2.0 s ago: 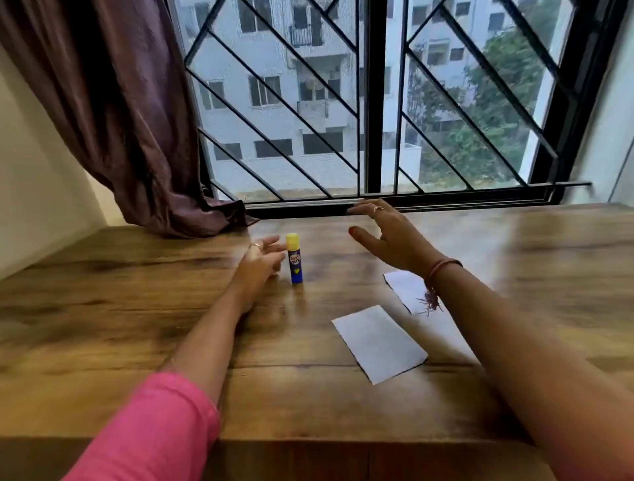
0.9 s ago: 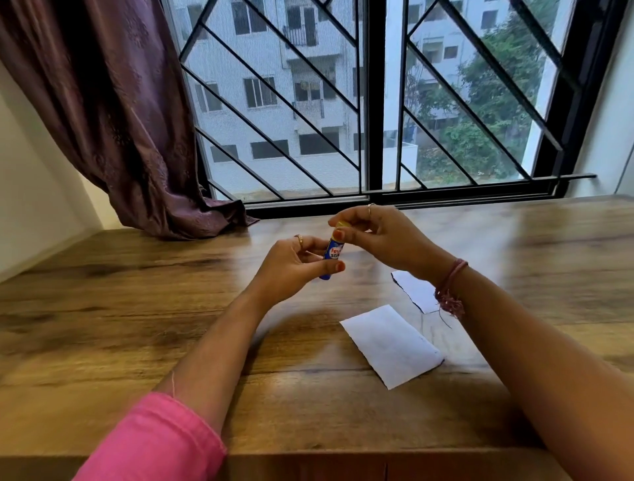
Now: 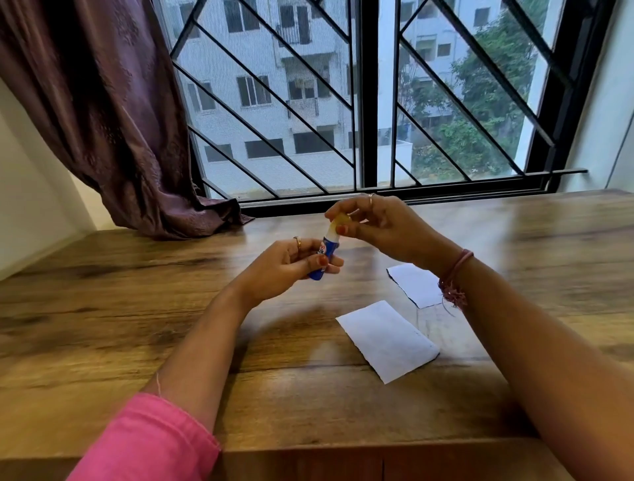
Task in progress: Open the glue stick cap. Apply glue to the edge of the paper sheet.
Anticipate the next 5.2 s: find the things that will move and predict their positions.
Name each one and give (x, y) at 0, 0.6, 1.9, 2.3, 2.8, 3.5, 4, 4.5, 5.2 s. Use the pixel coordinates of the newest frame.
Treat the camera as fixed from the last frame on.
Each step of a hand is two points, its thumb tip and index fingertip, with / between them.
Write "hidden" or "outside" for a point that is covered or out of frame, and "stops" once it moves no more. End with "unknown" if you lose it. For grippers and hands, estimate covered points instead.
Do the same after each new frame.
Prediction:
blue glue stick: (324, 257) (276, 235) (334, 235) (342, 240) stops
yellow glue stick cap: (340, 222) (323, 265) (321, 279) stops
left hand: (324, 259)/(335, 247) (287, 232)/(275, 225) (343, 237)/(339, 238) (351, 241)/(345, 239) stops
right hand: (339, 229)/(328, 214) (323, 273)/(321, 258) (345, 257)/(336, 261) (364, 253)/(339, 259) (369, 246)/(341, 265) (362, 254)/(344, 255) (363, 248)/(343, 258) (365, 247)/(338, 267) (362, 254)/(340, 260)

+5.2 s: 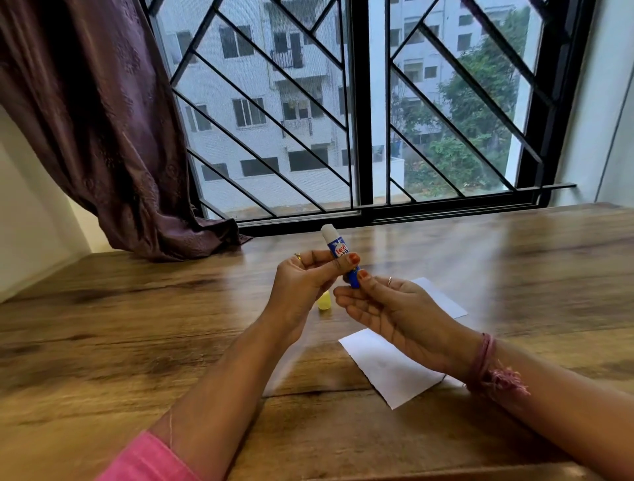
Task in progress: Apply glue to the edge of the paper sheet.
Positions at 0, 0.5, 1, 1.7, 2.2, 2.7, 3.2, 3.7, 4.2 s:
blue glue stick: (343, 258) (345, 259) (350, 255) (411, 251) (433, 277) (429, 306) (395, 302) (389, 331) (387, 332)
white paper sheet: (390, 364) (390, 364) (390, 364) (396, 365) (409, 368) (412, 384) stops
left hand: (353, 262)/(348, 256) (355, 262)/(350, 259) (357, 261)/(356, 259) (372, 351)/(385, 329) (401, 361)/(384, 340) (366, 323)/(364, 324) (348, 354)/(336, 344) (348, 360)/(332, 348) (348, 360)/(332, 348)
right hand: (364, 275)/(341, 281) (363, 269)/(337, 289) (363, 277)/(352, 255) (419, 239)/(407, 252) (421, 264)/(408, 273) (402, 311)/(400, 319) (381, 313)/(380, 323) (369, 341)/(380, 342) (369, 343)/(384, 344)

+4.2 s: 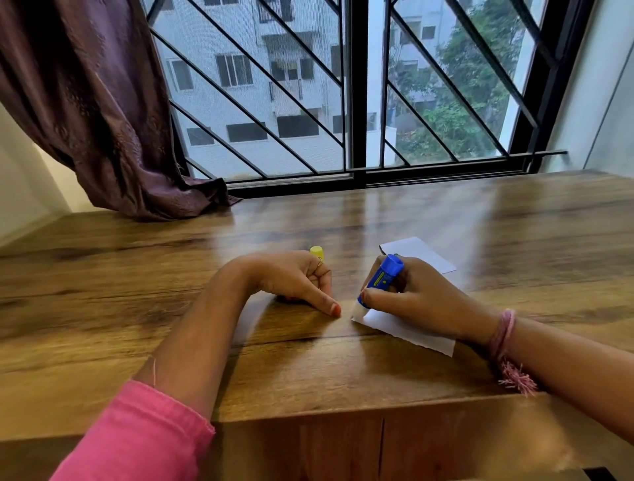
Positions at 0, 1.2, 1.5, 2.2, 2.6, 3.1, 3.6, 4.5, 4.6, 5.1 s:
blue glue stick: (380, 283) (382, 279) (384, 275) (384, 273) (385, 270) (387, 265) (391, 260) (392, 262) (394, 258) (396, 256)
left hand: (341, 310)/(325, 299) (348, 311)/(327, 299) (354, 309)/(326, 298) (354, 314)/(329, 297) stops
right hand: (363, 292)/(376, 295) (365, 292)/(380, 295) (366, 289)/(382, 293) (366, 286)/(379, 291) (370, 283)/(382, 287) (372, 277)/(388, 283) (376, 271)/(395, 272) (378, 272)/(393, 274) (378, 269)/(396, 272) (380, 267)/(399, 271)

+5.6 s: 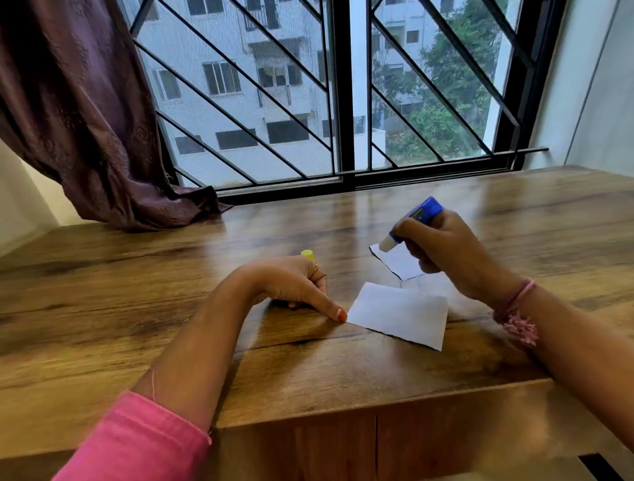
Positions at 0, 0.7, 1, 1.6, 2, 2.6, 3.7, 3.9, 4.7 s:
blue glue stick: (412, 223) (418, 262) (421, 261) (417, 259) (412, 261) (413, 264) (414, 271) (414, 268) (417, 278)
white paper sheet: (399, 314) (396, 306) (382, 307) (373, 312) stops
left hand: (346, 315)/(319, 298) (354, 294)/(338, 291) (372, 307)/(371, 290) (360, 308)/(372, 291) stops
right hand: (394, 228)/(396, 239) (400, 264)/(393, 274) (404, 258)/(390, 264) (403, 264)/(407, 268) (399, 264)/(405, 269) (400, 268)/(404, 271) (399, 277)/(400, 279) (401, 275)/(400, 276) (403, 286)/(403, 289)

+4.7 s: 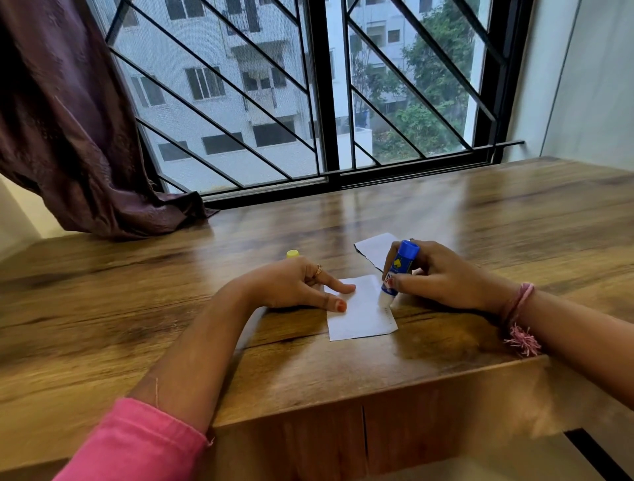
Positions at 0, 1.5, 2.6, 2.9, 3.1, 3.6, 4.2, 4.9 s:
blue glue stick: (398, 271) (401, 280) (441, 214) (440, 215) (440, 217) (429, 233) (430, 260) (426, 267)
left hand: (347, 303)/(357, 287) (346, 302)/(356, 288) (353, 304)/(357, 281) (360, 319)/(370, 299) (365, 321)/(371, 300) (376, 315)/(374, 292) (374, 284)/(362, 278) (366, 290)/(361, 280)
right hand: (385, 280)/(385, 282) (391, 291)/(390, 293) (432, 212)/(426, 220) (432, 211)/(424, 220) (431, 213)/(424, 220) (418, 233)/(412, 242) (415, 262)/(418, 265) (408, 267)/(413, 275)

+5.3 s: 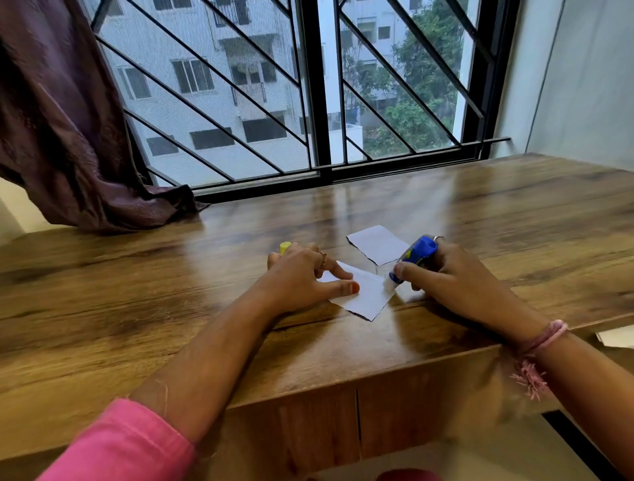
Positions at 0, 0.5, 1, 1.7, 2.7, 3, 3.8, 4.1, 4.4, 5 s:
blue glue stick: (410, 262) (410, 263) (407, 266) (400, 279) (395, 282) (395, 285) (449, 236) (448, 238) (441, 244) (439, 245)
left hand: (361, 279)/(355, 273) (361, 279)/(355, 272) (361, 278)/(355, 272) (361, 279)/(354, 272) (361, 279)/(355, 272) (361, 279)/(353, 272) (357, 282)/(366, 281) (364, 287)/(366, 292) (368, 262)/(371, 285) (350, 289)/(370, 276)
right hand: (392, 265)/(396, 273) (390, 267)/(395, 275) (389, 274)/(393, 279) (383, 289)/(387, 287) (379, 292)/(382, 288) (378, 297)/(379, 293) (435, 232)/(440, 246) (433, 234)/(438, 247) (430, 241)/(426, 247) (425, 242)/(429, 248)

